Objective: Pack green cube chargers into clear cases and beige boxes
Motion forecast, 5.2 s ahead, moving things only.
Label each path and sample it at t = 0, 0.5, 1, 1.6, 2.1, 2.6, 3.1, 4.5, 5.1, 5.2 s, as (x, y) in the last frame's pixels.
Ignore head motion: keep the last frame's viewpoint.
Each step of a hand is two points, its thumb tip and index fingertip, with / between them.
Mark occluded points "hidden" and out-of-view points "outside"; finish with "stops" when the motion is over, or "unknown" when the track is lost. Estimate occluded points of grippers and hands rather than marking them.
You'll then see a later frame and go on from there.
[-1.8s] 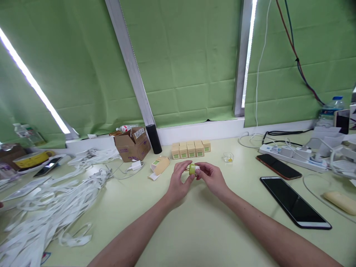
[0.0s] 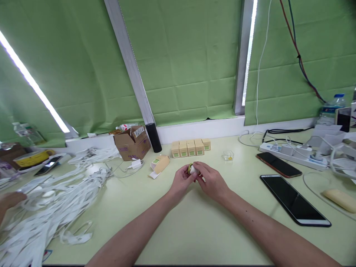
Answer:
green cube charger: (193, 170) (193, 170) (193, 167) (192, 165) (183, 162) (182, 160) (184, 161) (179, 158) (183, 160) (183, 160)
clear plastic case: (228, 156) (228, 156) (228, 156) (228, 156) (228, 156) (228, 156) (227, 156) (199, 166) (197, 168) (197, 169)
left hand: (198, 173)/(198, 169) (198, 171)/(198, 174) (195, 175)/(193, 160) (195, 170)/(190, 161) (180, 161)/(183, 161) (186, 163)/(182, 156) (187, 166)/(182, 158) (179, 160)/(178, 157) (181, 163)/(181, 156) (182, 164)/(181, 156)
right hand: (199, 174)/(191, 166) (197, 173)/(190, 167) (197, 172)/(194, 164) (195, 171)/(198, 161) (202, 169)/(200, 166) (213, 162)/(213, 154) (221, 162)/(224, 155) (199, 170)/(201, 163) (205, 157)/(198, 169) (205, 157)/(198, 168)

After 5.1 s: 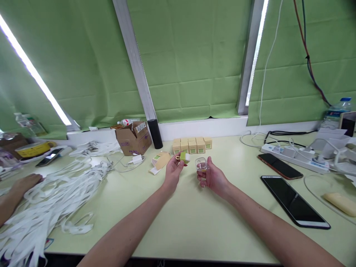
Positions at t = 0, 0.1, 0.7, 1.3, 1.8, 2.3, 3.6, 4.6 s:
green cube charger: (184, 157) (184, 157) (191, 161) (196, 168) (198, 169) (197, 163) (191, 160) (203, 162)
clear plastic case: (201, 165) (201, 166) (199, 172) (200, 173) (201, 172) (198, 168) (192, 162) (204, 165)
left hand: (183, 160)/(182, 153) (183, 161)/(183, 153) (190, 165)/(189, 154) (194, 171)/(193, 156) (190, 167)/(189, 154) (194, 168)/(189, 158) (187, 160)/(186, 158) (185, 161)/(185, 160)
right hand: (207, 154)/(199, 167) (206, 155)/(199, 166) (202, 161)/(198, 171) (202, 162)/(198, 173) (203, 161)/(199, 173) (202, 161)/(203, 164) (192, 175)/(198, 162) (209, 154)/(200, 163)

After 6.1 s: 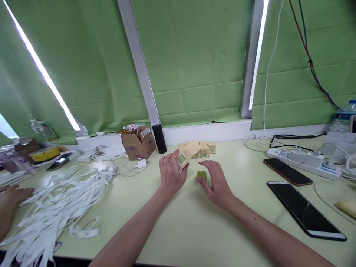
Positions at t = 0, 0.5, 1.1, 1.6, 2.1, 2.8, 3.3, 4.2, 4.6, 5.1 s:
small beige box: (187, 154) (200, 161) (200, 162) (204, 168) (203, 175) (197, 163) (199, 162) (197, 162) (200, 163) (196, 162)
left hand: (186, 163)/(180, 153) (196, 175)/(192, 159) (194, 170)/(187, 158) (196, 176)/(189, 159) (195, 182)/(196, 183) (194, 171)/(187, 159) (199, 178)/(197, 161) (196, 172)/(196, 162) (203, 184)/(199, 160) (196, 171)/(193, 163)
right hand: (200, 177)/(199, 165) (203, 177)/(200, 169) (207, 171)/(208, 166) (207, 176)/(208, 161) (210, 176)/(210, 176) (204, 172)/(208, 159) (208, 166)/(204, 161) (203, 171)/(201, 162) (204, 167)/(204, 160) (203, 171)/(200, 162)

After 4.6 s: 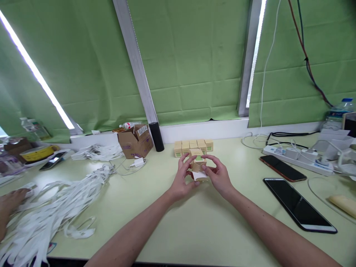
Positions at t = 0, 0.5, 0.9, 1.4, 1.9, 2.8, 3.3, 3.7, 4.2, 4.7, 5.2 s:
green cube charger: hidden hidden hidden hidden hidden (198, 175) (202, 170) (206, 169) (206, 169) (209, 160) (200, 159)
clear plastic case: (199, 181) (199, 181) (199, 181) (199, 181) (199, 181) (198, 178) (202, 174) (205, 173) (205, 173) (208, 163) (200, 162)
small beige box: (197, 161) (193, 160) (192, 160) (193, 159) (193, 160) (182, 156) (188, 169) (190, 171) (191, 172) (193, 174) (198, 178)
left hand: (201, 181)/(196, 158) (193, 169)/(190, 161) (192, 168)/(189, 162) (193, 168)/(190, 162) (192, 167)/(190, 164) (183, 160)/(180, 156) (187, 173)/(186, 166) (187, 167)/(184, 162) (185, 167)/(187, 157) (183, 172)/(187, 158) (188, 175)/(193, 159)
right hand: (201, 164)/(202, 158) (201, 169)/(197, 160) (199, 171)/(196, 161) (199, 170)/(196, 161) (200, 168)/(196, 162) (200, 179)/(193, 174) (206, 177)/(203, 167) (209, 173)/(207, 164) (210, 173)/(207, 167) (209, 163)/(211, 160) (203, 165)/(204, 158)

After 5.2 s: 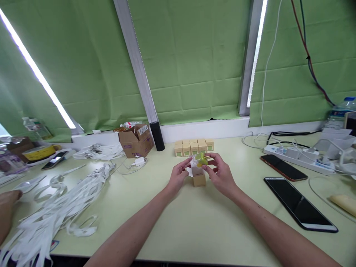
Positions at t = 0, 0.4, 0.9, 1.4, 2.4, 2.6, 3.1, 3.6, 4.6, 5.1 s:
green cube charger: (201, 158) (201, 163) (199, 169) (197, 173) (198, 174) (198, 174) (198, 174) (198, 174) hidden hidden
clear plastic case: (201, 161) (200, 165) (198, 172) (198, 175) hidden hidden hidden hidden hidden hidden
left hand: (189, 174)/(194, 158) (189, 175)/(194, 159) (188, 175)/(194, 159) (188, 175)/(194, 159) (188, 175)/(194, 159) (189, 174)/(193, 159) (195, 169)/(194, 159) (198, 171)/(193, 160) (198, 172)/(194, 159) unknown
right hand: (204, 165)/(205, 157) (205, 167)/(203, 160) (205, 176)/(198, 169) (203, 169)/(198, 172) (204, 164)/(200, 165) (208, 163)/(208, 163) (205, 169)/(204, 166) (203, 167)/(204, 166) (200, 170)/(201, 167) (200, 170)/(201, 167)

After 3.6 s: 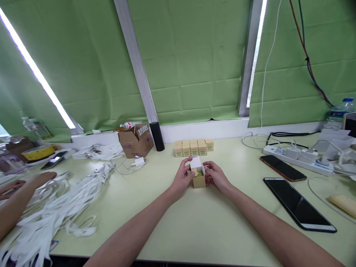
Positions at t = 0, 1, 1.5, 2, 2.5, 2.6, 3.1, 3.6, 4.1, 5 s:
right hand: (203, 167)/(203, 166) (199, 170)/(201, 167) (199, 170)/(201, 167) (202, 171)/(200, 168) (204, 172)/(203, 172) (205, 173)/(203, 172) (205, 175)/(203, 175) (206, 176)/(203, 177) (206, 178)/(205, 180) (209, 175)/(204, 167)

